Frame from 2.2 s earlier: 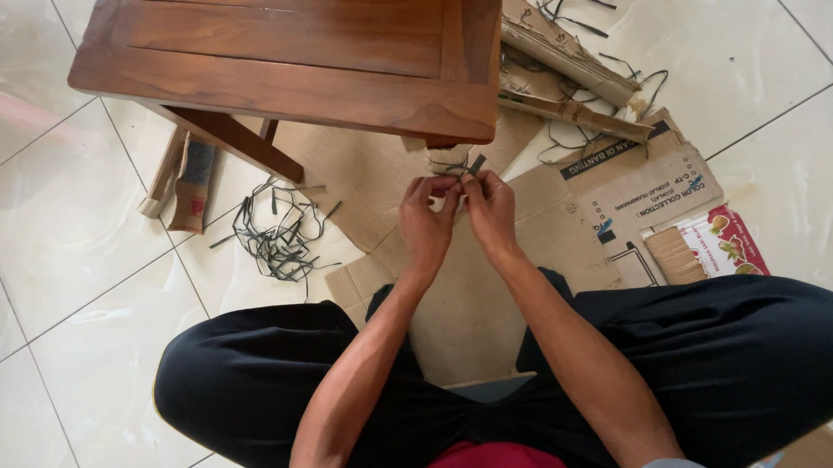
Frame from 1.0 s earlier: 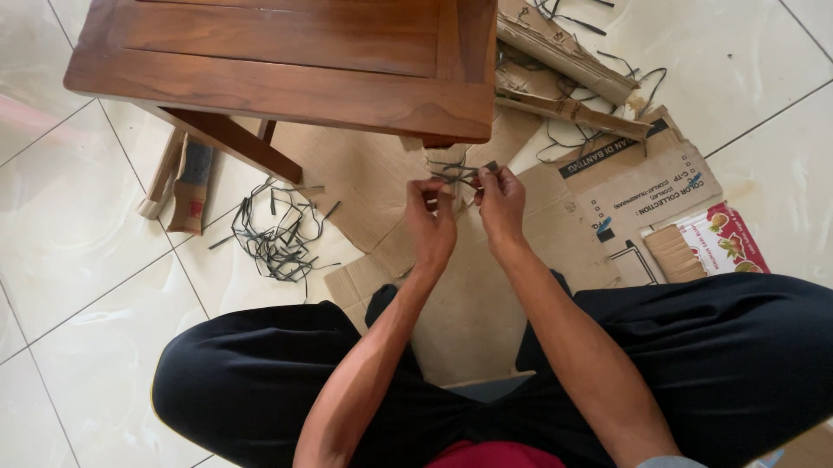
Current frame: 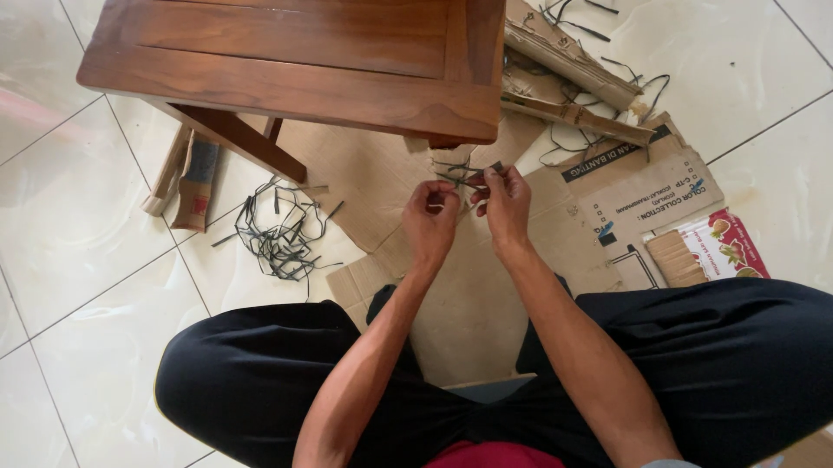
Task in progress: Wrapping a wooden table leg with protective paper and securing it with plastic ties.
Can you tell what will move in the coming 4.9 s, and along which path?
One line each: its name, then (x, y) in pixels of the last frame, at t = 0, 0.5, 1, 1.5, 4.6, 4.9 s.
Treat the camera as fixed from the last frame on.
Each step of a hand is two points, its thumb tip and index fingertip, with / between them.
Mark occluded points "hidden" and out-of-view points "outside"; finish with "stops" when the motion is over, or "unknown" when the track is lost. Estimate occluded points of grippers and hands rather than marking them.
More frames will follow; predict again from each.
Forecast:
left hand: (451, 195)/(451, 190) (440, 191)/(443, 187) (446, 195)/(446, 190) (453, 187)/(449, 184) outside (409, 234)/(421, 224)
right hand: (489, 170)/(485, 177) (489, 166)/(486, 173) (493, 168)/(490, 173) (493, 170)/(490, 175) (504, 210)/(505, 213) (520, 181)/(517, 175)

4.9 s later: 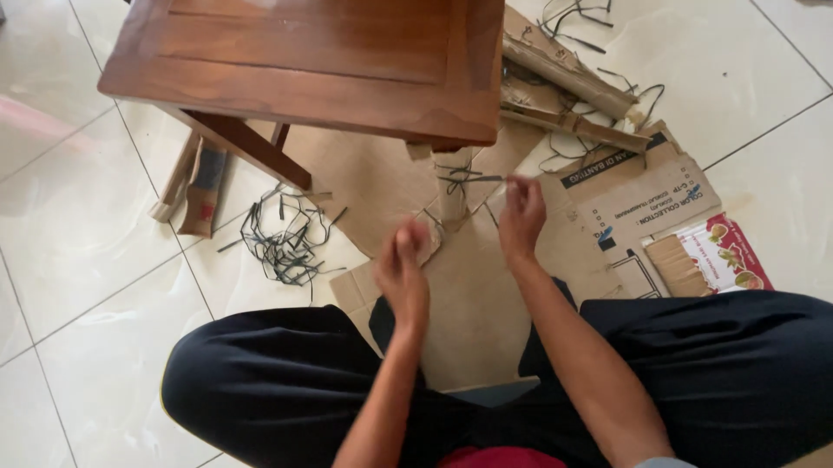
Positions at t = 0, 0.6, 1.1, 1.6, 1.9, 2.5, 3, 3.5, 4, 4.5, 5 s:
black plastic tie: hidden hidden hidden (553, 188) (537, 212) (476, 207) (479, 209) (482, 233) (468, 167) (462, 194) (443, 207)
left hand: (404, 232)/(415, 223) (430, 166)/(428, 145) (430, 183)/(421, 164) (421, 212)/(418, 200) (419, 216)/(417, 204) (445, 239)/(444, 235) (444, 235)/(443, 232) (446, 237)/(448, 231) (431, 163)/(439, 152) (422, 197)/(426, 195) (439, 224)/(441, 222)
right hand: (511, 184)/(509, 179) (473, 151)/(470, 141) (529, 173)/(529, 166) (554, 198)/(560, 189) (547, 206)/(562, 195) (428, 281)/(436, 254) (430, 270)/(431, 252) (508, 169)/(491, 176) (474, 163)/(464, 164) (473, 197)/(470, 197) (448, 213)/(448, 211)

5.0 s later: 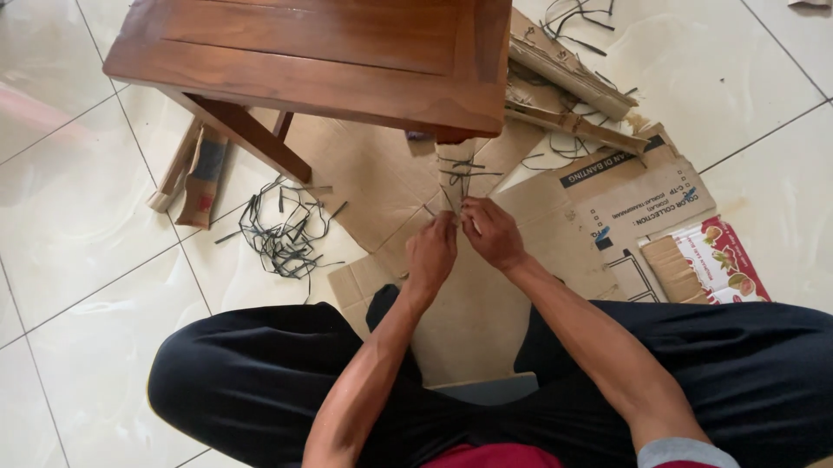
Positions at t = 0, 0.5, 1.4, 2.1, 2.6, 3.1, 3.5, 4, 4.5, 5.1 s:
black plastic tie: (457, 207) (454, 206) (457, 201) (460, 191) (461, 187) (451, 186) (458, 187) stops
left hand: (452, 224)/(453, 221) (466, 232)/(463, 232) (449, 201)/(448, 200) (439, 194)/(435, 203) (415, 188)/(419, 198) (419, 184)/(423, 195) (450, 193)/(449, 191) (454, 189)/(458, 192) (455, 191)/(452, 202) (457, 195)/(452, 194)
right hand: (462, 213)/(462, 211) (464, 207)/(458, 202) (464, 208)/(460, 207) (490, 186)/(492, 191) (498, 185)/(498, 190) (470, 197)/(474, 179) (471, 184)/(467, 188) (474, 190)/(470, 191) (468, 200)/(465, 206) (463, 190)/(458, 198)

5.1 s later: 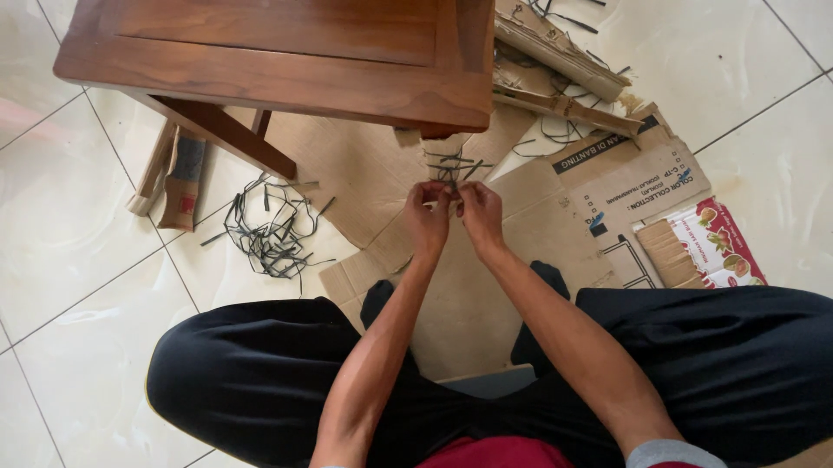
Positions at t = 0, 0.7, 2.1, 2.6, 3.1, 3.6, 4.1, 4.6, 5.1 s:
wide folded cardboard sleeve: (557, 51) (557, 51) (557, 51) (557, 51) (574, 33) (540, 57) (562, 132) stops
small bunch of black ties: hidden hidden hidden hidden (558, 70) (558, 70) (558, 70) (535, 66) (549, 59)
left hand: (451, 189)/(447, 188) (439, 194)/(440, 187) (434, 196)/(422, 191) (439, 209)/(430, 200) (521, 290)/(488, 259) (548, 292)/(480, 269) (548, 294)/(482, 268) (552, 287)/(483, 268) (548, 283)/(483, 263)
right hand: (458, 184)/(453, 192) (465, 183)/(459, 189) (480, 165)/(476, 169) (518, 176)/(518, 177) (584, 109)/(592, 93) (560, 106)/(565, 111) (573, 42)/(576, 2) (537, 89)/(544, 90) (553, 86)/(556, 95)

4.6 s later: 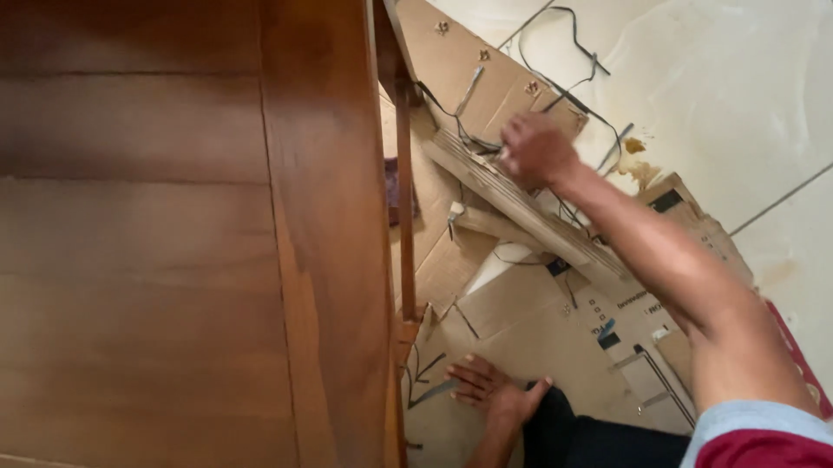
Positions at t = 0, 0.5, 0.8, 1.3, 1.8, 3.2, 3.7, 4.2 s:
black plastic tie: hidden hidden hidden hidden (485, 333) (448, 281) (434, 298) (439, 339)
small bunch of black ties: (492, 147) (507, 164) (520, 282) (501, 330) (494, 445) stops
left hand: (548, 376)/(468, 359) (544, 372)/(466, 354) (540, 396)/(476, 344) (463, 382)/(456, 360) (429, 405)/(430, 389) (397, 314)/(392, 280) (397, 307)/(400, 295) (387, 344)/(391, 339)
right hand: (504, 142)/(513, 142) (522, 158)/(529, 163) (542, 246)/(545, 240) (514, 296)/(519, 288) (476, 352)/(480, 340) (464, 256)/(446, 237) (445, 288)/(426, 288) (459, 348)/(458, 351)

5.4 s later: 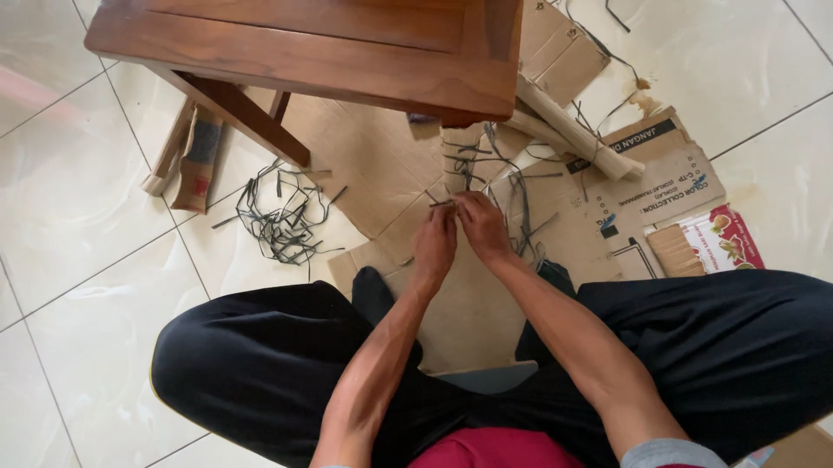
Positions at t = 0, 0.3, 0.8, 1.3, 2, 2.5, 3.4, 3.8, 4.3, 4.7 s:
black plastic tie: (445, 203) (444, 200) (451, 191) (457, 191) stops
left hand: (451, 219)/(452, 213) (452, 212)/(451, 208) (444, 198)/(448, 189) (445, 199)/(451, 194) (450, 198)/(449, 191) (457, 192)/(460, 197) (428, 189)/(424, 194) (430, 190)/(427, 194) (455, 198)/(453, 195) (457, 193)/(462, 197)
right hand: (458, 202)/(451, 196) (456, 203)/(447, 196) (455, 199)/(453, 198) (467, 194)/(465, 196) (461, 199)/(464, 195) (466, 193)/(468, 194) (490, 179)/(489, 184) (481, 195)/(481, 173) (471, 186)/(470, 189) (474, 194)/(469, 201)

